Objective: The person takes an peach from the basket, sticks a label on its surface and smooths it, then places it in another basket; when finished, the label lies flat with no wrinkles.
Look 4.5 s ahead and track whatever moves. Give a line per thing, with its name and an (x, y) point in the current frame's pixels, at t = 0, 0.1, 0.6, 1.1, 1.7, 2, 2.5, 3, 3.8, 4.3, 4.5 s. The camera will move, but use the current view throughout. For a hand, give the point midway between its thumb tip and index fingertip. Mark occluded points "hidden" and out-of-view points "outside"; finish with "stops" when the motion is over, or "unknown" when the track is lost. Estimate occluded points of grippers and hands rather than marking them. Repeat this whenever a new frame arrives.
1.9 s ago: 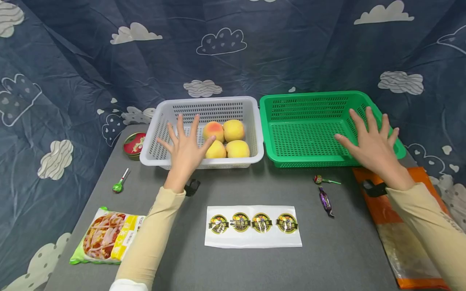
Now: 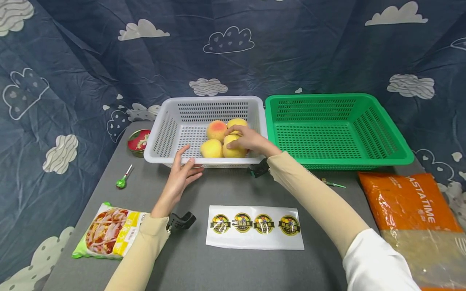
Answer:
yellow peach: (234, 146) (235, 142) (252, 164) (261, 190) stops
round black and gold label: (289, 226) (289, 226) (289, 226) (289, 226) (289, 226) (289, 226) (288, 229) (275, 195) (264, 186) stops
left hand: (198, 151) (199, 151) (198, 152) (199, 152) (238, 186) (271, 242) (279, 246) (275, 227) (265, 185) stops
right hand: (233, 141) (233, 136) (252, 156) (260, 184) (276, 188) (288, 212) (295, 221) (281, 185) (269, 185) (273, 183) (272, 179)

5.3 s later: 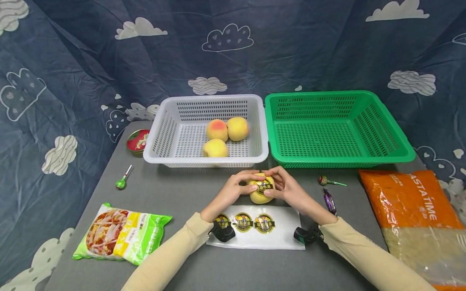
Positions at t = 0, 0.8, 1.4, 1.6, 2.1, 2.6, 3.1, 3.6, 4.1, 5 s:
yellow peach: (262, 188) (262, 188) (262, 188) (262, 188) (262, 188) (297, 168) (306, 141) (297, 149) stops
round black and gold label: (264, 187) (263, 186) (262, 186) (262, 187) (263, 187) (296, 166) (308, 137) (302, 141) (297, 146) (297, 146)
left hand: (267, 181) (267, 179) (266, 178) (267, 178) (272, 184) (306, 165) (320, 137) (311, 143) (285, 123) (196, 154)
right hand: (271, 181) (275, 176) (272, 182) (274, 177) (282, 175) (360, 160) (372, 159) (372, 159) (354, 146) (221, 138)

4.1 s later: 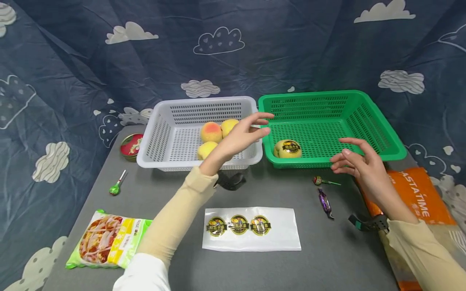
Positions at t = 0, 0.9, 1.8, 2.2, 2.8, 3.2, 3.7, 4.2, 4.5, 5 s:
yellow peach: (208, 151) (208, 151) (214, 137) (243, 170) (250, 186) stops
round black and gold label: (260, 226) (260, 226) (260, 226) (260, 226) (260, 226) (260, 226) (260, 226) (259, 222) (258, 199) (252, 186)
left hand: (278, 124) (190, 157) (190, 156) (190, 157) (190, 156) (218, 177) (253, 242) (254, 242) (254, 219) (254, 187)
right hand: (346, 146) (215, 141) (221, 131) (252, 163) (256, 181) (264, 183) (267, 216) (269, 214) (268, 191) (263, 180)

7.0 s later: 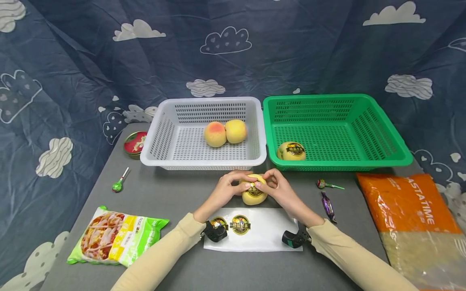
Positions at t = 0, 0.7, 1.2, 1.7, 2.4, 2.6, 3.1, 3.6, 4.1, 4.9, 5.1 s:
yellow peach: (253, 189) (254, 189) (252, 189) (253, 190) (301, 170) (320, 148) (320, 151) (316, 152) stops
round black and gold label: (255, 188) (254, 187) (254, 187) (254, 189) (300, 169) (321, 146) (325, 150) (320, 151) stops
left hand: (259, 181) (259, 180) (258, 180) (263, 187) (311, 167) (331, 143) (336, 146) (318, 124) (237, 145) (202, 156) (203, 157)
right hand: (266, 180) (269, 181) (264, 184) (273, 183) (375, 162) (381, 161) (380, 162) (375, 160) (328, 122) (238, 114) (236, 123)

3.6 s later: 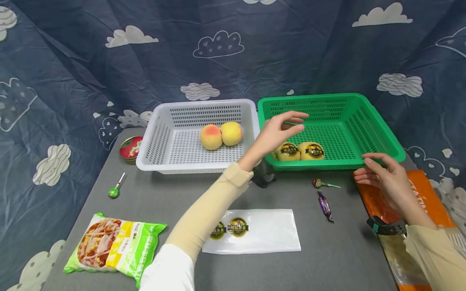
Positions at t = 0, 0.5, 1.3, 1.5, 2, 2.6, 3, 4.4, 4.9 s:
yellow peach: (232, 133) (232, 133) (232, 133) (231, 134) (226, 128) (239, 138) (255, 186) (253, 192) (253, 192)
round black and gold label: (237, 227) (237, 227) (237, 227) (237, 227) (237, 227) (237, 227) (237, 227) (238, 227) (242, 218)
left hand: (311, 123) (232, 147) (198, 159) (199, 160) (199, 159) (199, 160) (200, 160) (247, 229) (250, 218)
right hand: (368, 157) (321, 121) (233, 116) (232, 125) (229, 123) (244, 135) (258, 183) (273, 232) (273, 233)

